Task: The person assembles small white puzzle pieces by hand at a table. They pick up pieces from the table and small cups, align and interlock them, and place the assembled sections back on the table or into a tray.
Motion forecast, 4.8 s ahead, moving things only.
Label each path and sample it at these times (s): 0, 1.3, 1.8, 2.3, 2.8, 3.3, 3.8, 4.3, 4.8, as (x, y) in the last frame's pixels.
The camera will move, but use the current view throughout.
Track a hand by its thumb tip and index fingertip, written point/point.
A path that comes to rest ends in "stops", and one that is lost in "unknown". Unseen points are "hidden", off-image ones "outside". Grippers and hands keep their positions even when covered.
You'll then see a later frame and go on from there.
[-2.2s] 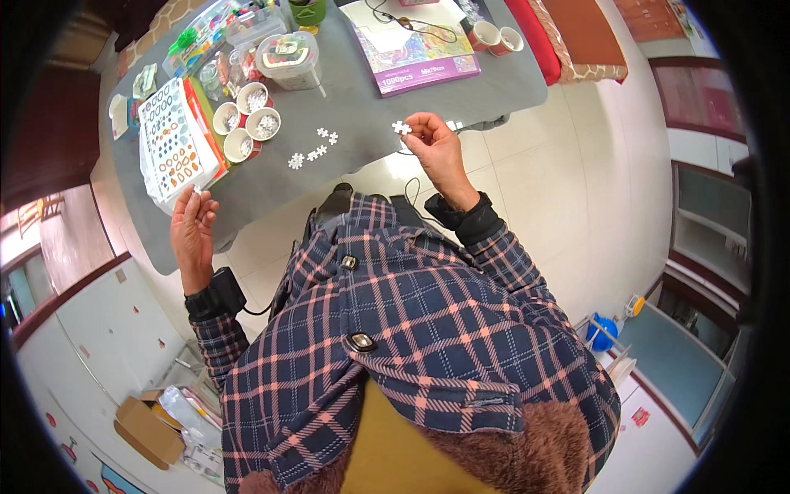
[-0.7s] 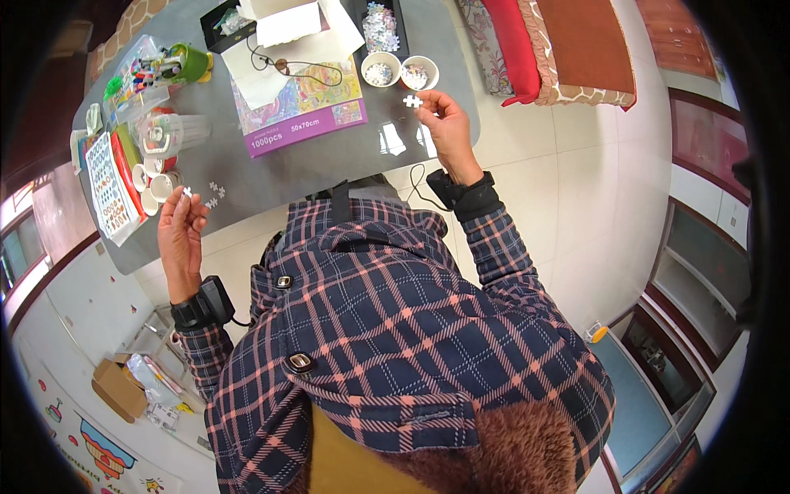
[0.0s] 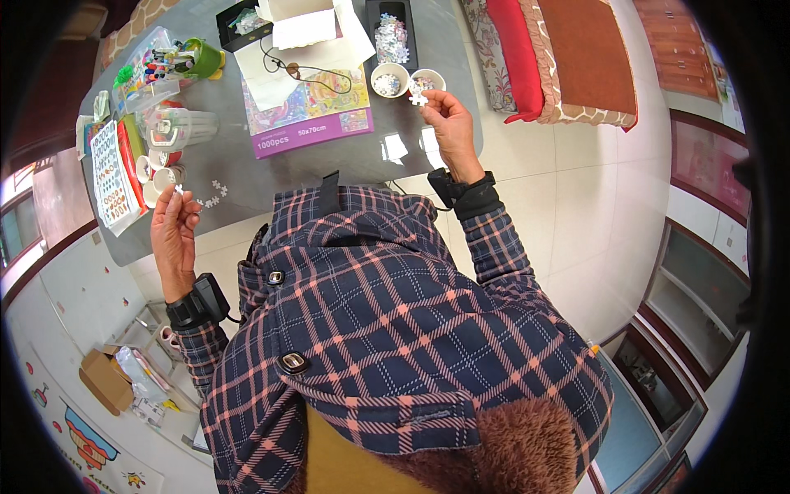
white puzzle piece: (418, 99) (460, 87) (457, 86) (435, 85) hidden hidden hidden hidden hidden
white puzzle piece: (179, 189) (198, 196) (200, 194) (201, 192) (282, 128) (355, 127) (376, 119) (378, 129) (365, 121)
left hand: (174, 196)/(176, 184) (195, 201)/(194, 192) (197, 199)/(198, 190) (199, 196)/(200, 186) (275, 129)/(280, 123) (346, 126)/(341, 134) (366, 118)/(366, 127) (373, 120)/(371, 129) (360, 119)/(358, 125)
right hand: (422, 110)/(423, 95) (459, 92)/(464, 81) (458, 95)/(461, 82) (440, 96)/(441, 81) (440, 99)/(440, 90) (371, 130)/(367, 129) (389, 114)/(384, 119) (383, 114)/(383, 123) (380, 112)/(373, 120)

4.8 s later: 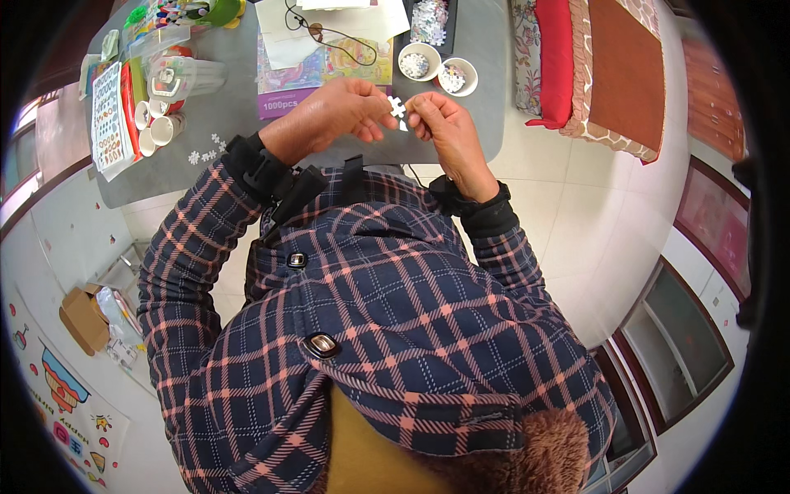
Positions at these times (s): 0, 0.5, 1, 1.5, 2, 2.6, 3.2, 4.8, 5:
white puzzle piece: (396, 107) (389, 113) (377, 113) (363, 120) (359, 133) (376, 115) (412, 82) (447, 77) (449, 78)
left hand: (392, 104)/(387, 110) (381, 108)/(378, 117) (366, 118)/(363, 124) (354, 123)/(353, 132) (349, 128)/(347, 138) (307, 126)/(304, 135) (214, 155)/(218, 162) (271, 173)/(263, 175) (273, 171)/(265, 170)
right hand: (416, 101)/(405, 108) (403, 105)/(395, 115) (388, 111)/(385, 113) (377, 115)/(374, 119) (373, 132)/(371, 138) (389, 114)/(389, 121) (425, 85)/(427, 95) (457, 79)/(458, 87) (459, 81)/(459, 89)

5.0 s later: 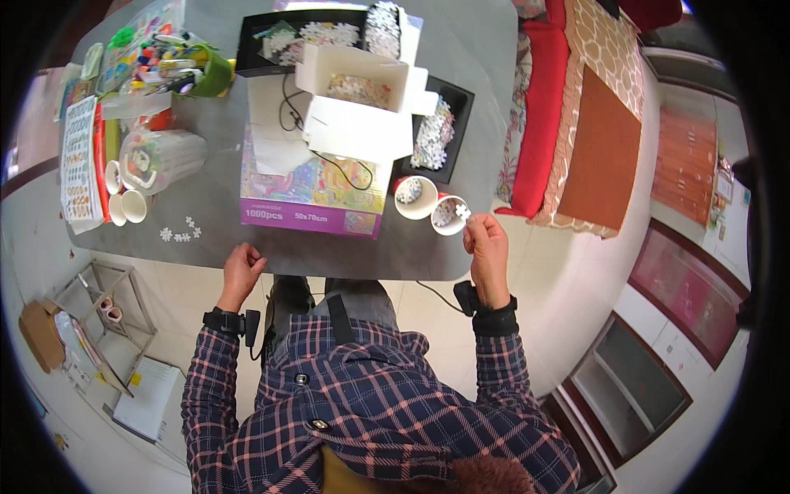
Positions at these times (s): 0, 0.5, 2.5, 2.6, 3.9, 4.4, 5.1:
white puzzle piece: (463, 211) (476, 203) (470, 177) (472, 177) (480, 168) (471, 168) (464, 164)
small black rectangular tray of puzzle pieces: (434, 131) (434, 131) (468, 132) (468, 132) (453, 151) stops
right hand: (472, 217)/(470, 224) (484, 207)/(479, 211) (479, 182)/(481, 180) (481, 182)/(483, 180) (487, 175)/(482, 178) (481, 174)/(477, 177) (469, 169)/(474, 174)

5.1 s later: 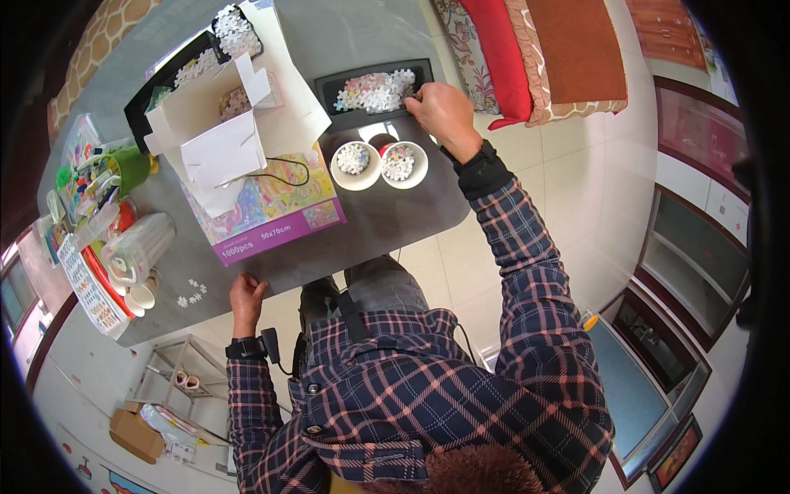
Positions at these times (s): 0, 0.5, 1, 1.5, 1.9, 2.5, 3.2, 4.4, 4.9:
white puzzle piece: (406, 98) (408, 93) (410, 88) (417, 93) (413, 87) (416, 81) hidden hidden hidden
left hand: (263, 284)/(251, 286) (264, 286)/(253, 288) (264, 286)/(252, 289) (261, 285)/(251, 288) (262, 285)/(252, 288) (264, 287)/(252, 291) (265, 283)/(252, 287) (218, 323)/(218, 323) (221, 334)/(223, 333)
right hand: (414, 101)/(424, 102) (417, 88)/(419, 90) (419, 84)/(416, 88) (424, 88)/(421, 89) (424, 89)/(413, 81) (428, 83)/(421, 74) (458, 134)/(453, 132) (379, 148)/(425, 124) (378, 156)/(403, 125)

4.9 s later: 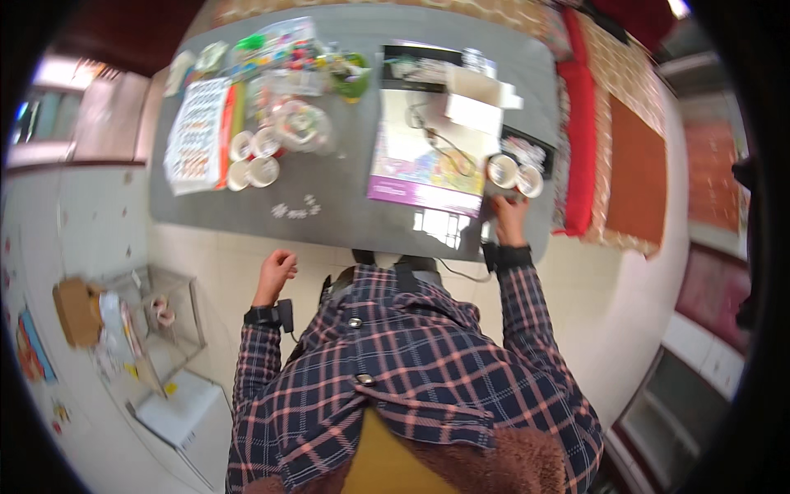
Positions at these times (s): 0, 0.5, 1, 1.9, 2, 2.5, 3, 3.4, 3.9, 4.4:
small bunch of white puzzle pieces: (295, 210) (295, 210) (295, 210) (318, 247) (314, 247) (309, 249) (275, 251) (284, 237) (241, 256) (187, 297)
left hand: (293, 257)/(293, 259) (277, 250)/(276, 251) (291, 251)/(292, 252) (328, 237)/(337, 240) (324, 235)/(333, 238) (322, 237)/(327, 243) (289, 237)/(290, 246) (292, 219)/(302, 223) (251, 240)/(256, 249) (196, 284)/(199, 288)
right hand: (495, 196)/(515, 186) (402, 249)/(405, 245) (341, 217)/(341, 192) (318, 226)/(313, 208) (317, 226)/(310, 209) (303, 215)/(293, 200) (308, 211)/(305, 205) (286, 235)/(284, 228) (317, 206)/(317, 196) (325, 201)/(322, 196)

